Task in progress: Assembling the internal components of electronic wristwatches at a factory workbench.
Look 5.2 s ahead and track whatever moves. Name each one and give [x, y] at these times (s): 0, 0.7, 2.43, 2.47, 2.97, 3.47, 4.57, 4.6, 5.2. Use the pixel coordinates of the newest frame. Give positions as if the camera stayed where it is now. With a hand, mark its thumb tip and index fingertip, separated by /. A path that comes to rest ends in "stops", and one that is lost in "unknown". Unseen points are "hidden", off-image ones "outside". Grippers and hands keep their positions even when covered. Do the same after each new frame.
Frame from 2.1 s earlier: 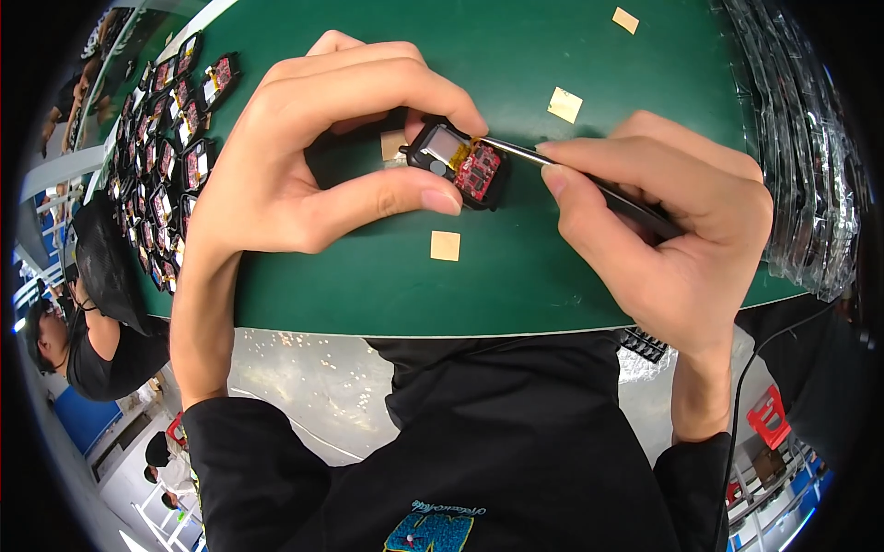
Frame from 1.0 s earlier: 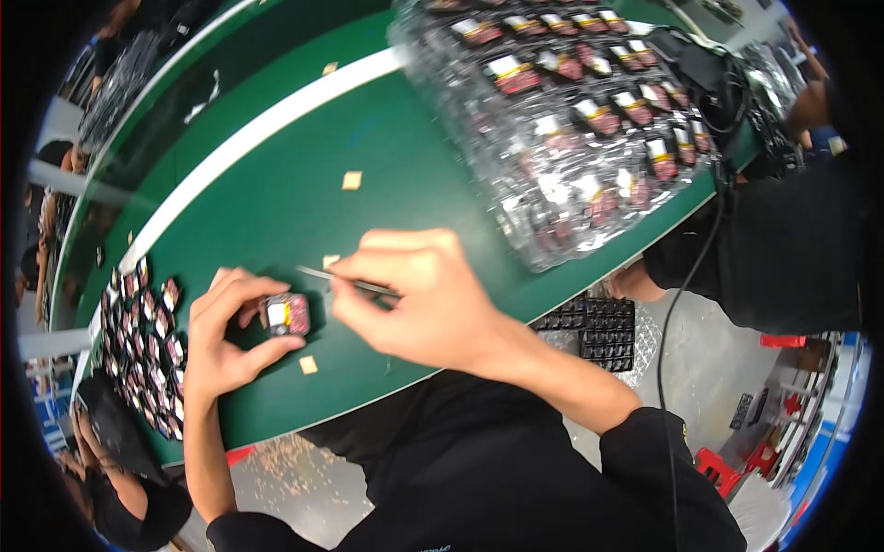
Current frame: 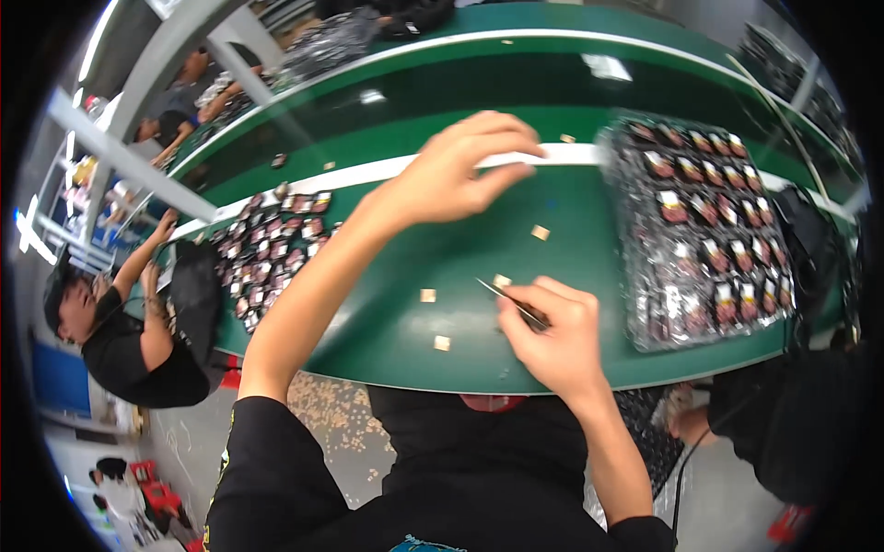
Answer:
left hand: [518, 173]/[537, 155] [353, 178]/[355, 155] [457, 321]/[473, 271] [457, 321]/[473, 271] [447, 326]/[467, 275] [447, 330]/[465, 279] stops
right hand: [507, 300]/[506, 287] [500, 296]/[499, 284] [521, 307]/[512, 286] [520, 308]/[512, 287] [516, 310]/[507, 294] [515, 312]/[505, 298] [512, 312]/[505, 299] [512, 312]/[505, 299] [516, 316]/[514, 307]

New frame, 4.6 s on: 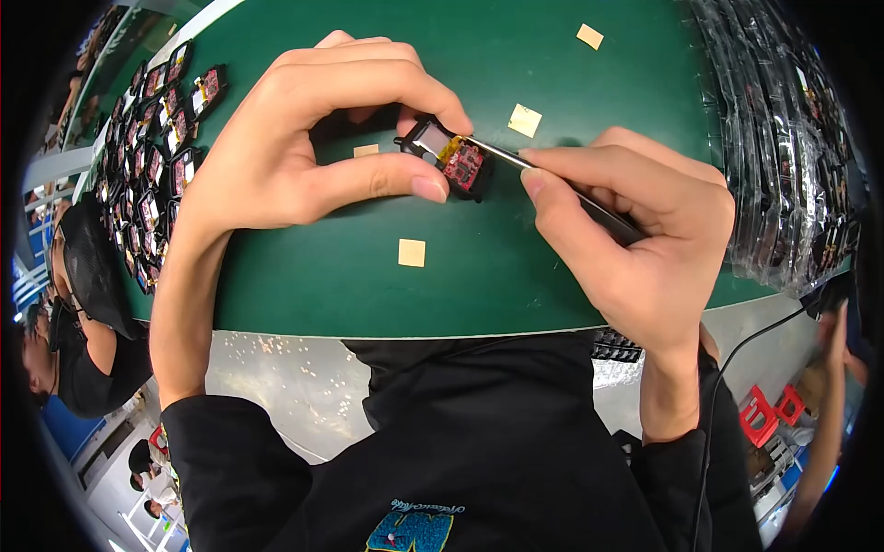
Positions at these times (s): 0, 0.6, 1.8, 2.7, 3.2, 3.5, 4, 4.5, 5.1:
metal tweezers: [552, 184] [557, 190] [575, 154] [575, 161] [562, 157] [596, 137] [596, 150] [572, 170] [581, 173]
open black watch case with red circuit board: [447, 156] [444, 159] outside [818, 171] stops
open black watch case with red circuit board: hidden hidden hidden hidden hidden [361, 23] [484, 133] [478, 156] [482, 148]
left hand: [423, 220]/[447, 127] [419, 219]/[446, 130] [660, 37]/outside [177, 36]/[158, 34] [125, 83]/[118, 76] [340, 54]/outside [470, 179]/[498, 95] [463, 205]/[496, 120] [464, 204]/[481, 114]
right hand: [543, 181]/[532, 158] [552, 190]/[550, 175] [566, 150]/[561, 124] [566, 159]/[566, 132] [553, 159]/[549, 129] [595, 139]/[597, 116] [587, 150]/[586, 125] [562, 167]/[558, 150] [570, 172]/[567, 142]

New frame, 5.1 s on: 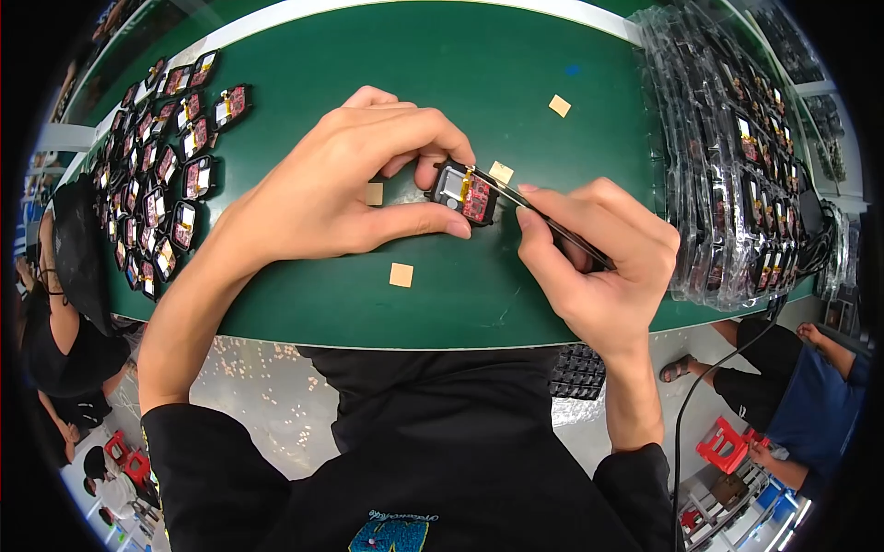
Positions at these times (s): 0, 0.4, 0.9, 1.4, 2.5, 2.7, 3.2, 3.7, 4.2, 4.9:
metal tweezers: [541, 217] [536, 216] [532, 224] [531, 226] [543, 210] [551, 224] [543, 217] [556, 206] [544, 222] [544, 223]
open black watch case with red circuit board: [464, 193] [455, 200] [454, 206] [453, 207] [748, 279] [751, 272] stops
open black watch case with red circuit board: [232, 103] [232, 103] [232, 103] [232, 103] [232, 103] [232, 103] [232, 103] [468, 176] [474, 203] [474, 196]
left hand: [444, 239]/[465, 165] [434, 242]/[462, 172] [439, 250]/[461, 182] [435, 250]/[458, 183] [718, 279]/[753, 251] [712, 251]/[750, 245] [238, 127]/[226, 82] [435, 193]/[460, 136] [449, 241]/[479, 173] [446, 238]/[473, 166]
right hand: [532, 216]/[532, 192] [528, 219]/[524, 195] [525, 221]/[518, 202] [526, 226]/[519, 208] [514, 203]/[520, 167] [523, 210]/[530, 175] [533, 210]/[534, 188] [547, 200]/[548, 183] [541, 221]/[538, 207] [537, 227]/[539, 199]

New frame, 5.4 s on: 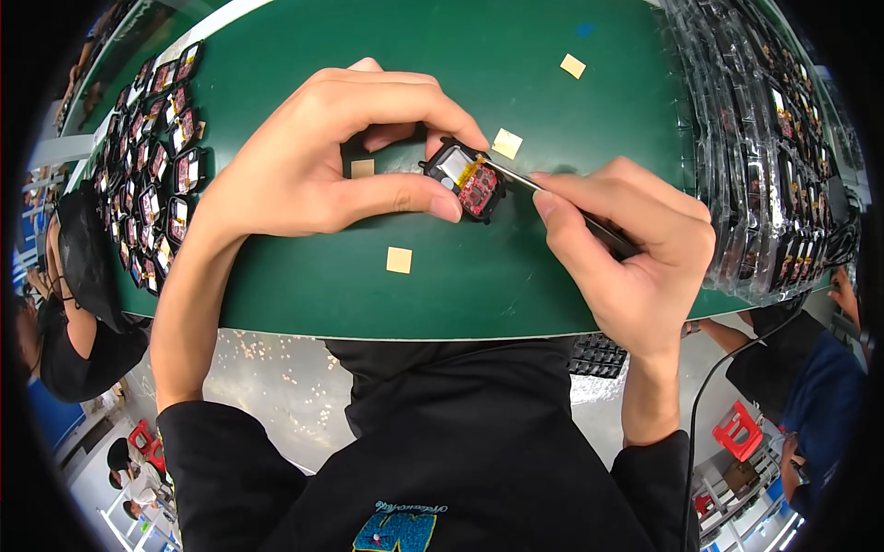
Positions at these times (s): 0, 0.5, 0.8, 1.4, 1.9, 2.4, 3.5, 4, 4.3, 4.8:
metal tweezers: [555, 201] [552, 207] [552, 207] [581, 182] [573, 171] [532, 175] [561, 197] [549, 204] stops
open black watch case with red circuit board: [466, 179] [463, 185] [464, 183] [468, 178] [390, 83] [421, 74] stops
open black watch case with red circuit board: [188, 61] [188, 61] [188, 61] [188, 61] [188, 61] hidden [455, 188] [452, 183] stops
left hand: [435, 230]/[469, 146] [441, 231]/[472, 156] [438, 230]/[467, 155] [445, 218]/[481, 148] [385, 120]/[389, 45] [200, 72]/[202, 44] [424, 222]/[455, 148] [429, 231]/[461, 148] [427, 234]/[459, 143] [428, 227]/[449, 141]
right hand: [550, 203]/[545, 178] [545, 205]/[540, 186] [549, 208]/[543, 191] [571, 179]/[573, 159] [573, 174]/[575, 158] [533, 179]/[532, 154] [548, 194]/[547, 171] [546, 202]/[542, 189] [535, 200]/[534, 186] [542, 202]/[531, 171]

